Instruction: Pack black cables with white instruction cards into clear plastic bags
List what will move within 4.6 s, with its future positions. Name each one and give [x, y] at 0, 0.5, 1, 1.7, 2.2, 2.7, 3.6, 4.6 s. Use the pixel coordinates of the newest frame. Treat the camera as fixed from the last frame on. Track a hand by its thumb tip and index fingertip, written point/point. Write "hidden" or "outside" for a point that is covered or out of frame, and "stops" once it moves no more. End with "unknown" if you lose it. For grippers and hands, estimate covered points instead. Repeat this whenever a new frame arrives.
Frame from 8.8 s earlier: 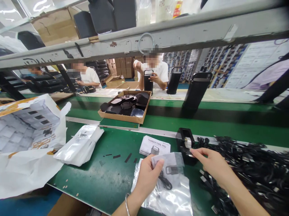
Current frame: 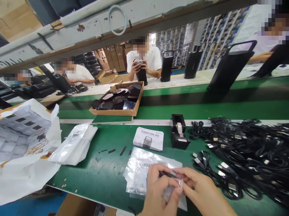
clear plastic bag: [154, 175] [156, 182] [160, 177] [163, 180] [163, 177] [162, 178] [171, 187] [166, 185]
white instruction card: [147, 170] [149, 197] [146, 195] [154, 195] [156, 187] [157, 187] [163, 201] [164, 191]
coiled black cable: [169, 176] [154, 190] [142, 188] [145, 194] [148, 187] [149, 187] [148, 204] [153, 190]
left hand: [176, 187]/[179, 188] [148, 157]/[152, 154] [151, 166]/[153, 166] [158, 172]/[157, 169] [155, 161]/[154, 164] [155, 161]/[153, 166] [162, 174]/[160, 175] [159, 164]/[158, 168]
right hand: [178, 178]/[169, 177] [155, 174]/[158, 182] [177, 188]/[177, 178] [190, 188]/[190, 183] [182, 166]/[176, 149] [182, 162]/[182, 155] [216, 149]/[212, 174] [176, 172]/[176, 180]

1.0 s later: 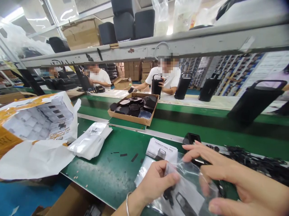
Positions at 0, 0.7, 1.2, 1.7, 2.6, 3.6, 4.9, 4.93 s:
clear plastic bag: [187, 189] [187, 194] [186, 192] [186, 192] [197, 203] [188, 201] [183, 194] [183, 194]
white instruction card: [185, 198] [189, 202] [187, 196] [189, 196] [197, 211] [193, 203] [185, 190] [185, 190]
coiled black cable: [168, 196] [169, 203] [171, 197] [173, 198] [174, 214] [175, 203] [173, 195] [173, 195]
left hand: [181, 176]/[176, 177] [186, 183]/[179, 182] [181, 173]/[175, 177] [180, 173]/[175, 178] [190, 187]/[182, 189] [183, 177]/[180, 182] [174, 173]/[167, 182] [173, 172]/[167, 182]
right hand: [208, 203]/[205, 195] [218, 209]/[216, 205] [206, 185]/[197, 168] [208, 181]/[208, 174] [247, 176]/[242, 200] [199, 190]/[197, 200] [208, 158]/[207, 165] [207, 155]/[208, 164]

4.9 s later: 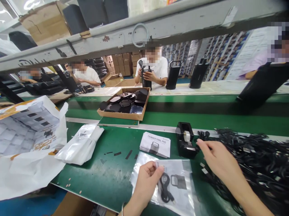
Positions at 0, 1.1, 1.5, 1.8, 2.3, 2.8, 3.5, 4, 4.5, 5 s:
clear plastic bag: [175, 185] [175, 184] [161, 187] hidden hidden hidden hidden hidden hidden hidden
white instruction card: [175, 182] [175, 183] [158, 183] hidden hidden hidden hidden hidden hidden hidden
coiled black cable: [166, 187] [170, 187] [147, 195] hidden hidden hidden hidden hidden hidden hidden
left hand: [164, 165]/[160, 175] [167, 166]/[163, 177] [144, 171]/[145, 175] unknown
right hand: [197, 142]/[198, 150] [179, 167]/[183, 185] [175, 179]/[184, 189] [164, 158]/[161, 152] [165, 155]/[161, 149] [170, 155]/[162, 151] [157, 154]/[152, 148] stops

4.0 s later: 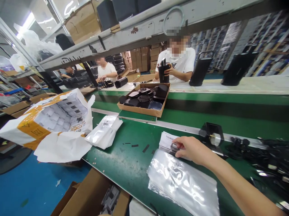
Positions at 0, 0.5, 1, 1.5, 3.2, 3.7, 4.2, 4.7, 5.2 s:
white instruction card: [173, 145] [175, 146] [177, 145] [179, 144] hidden hidden [209, 196] [177, 176] [177, 176]
clear plastic bag: [182, 182] [182, 182] [182, 182] [182, 182] [189, 186] [184, 182] [193, 184] [188, 183] [193, 184]
coiled black cable: hidden hidden hidden hidden hidden hidden hidden [257, 186] [228, 193]
right hand: [178, 153]/[174, 149] [178, 153]/[172, 148] [178, 152]/[171, 148] [181, 158]/[178, 151] unknown

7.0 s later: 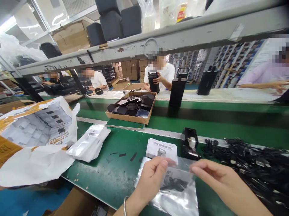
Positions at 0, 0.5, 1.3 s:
coiled black cable: [174, 184] [182, 183] [178, 186]
left hand: [167, 160]/[177, 166] [162, 158]/[165, 158] [170, 164]/[169, 170]
right hand: [194, 170]/[188, 168] [197, 170]/[189, 172] [191, 148]/[191, 154]

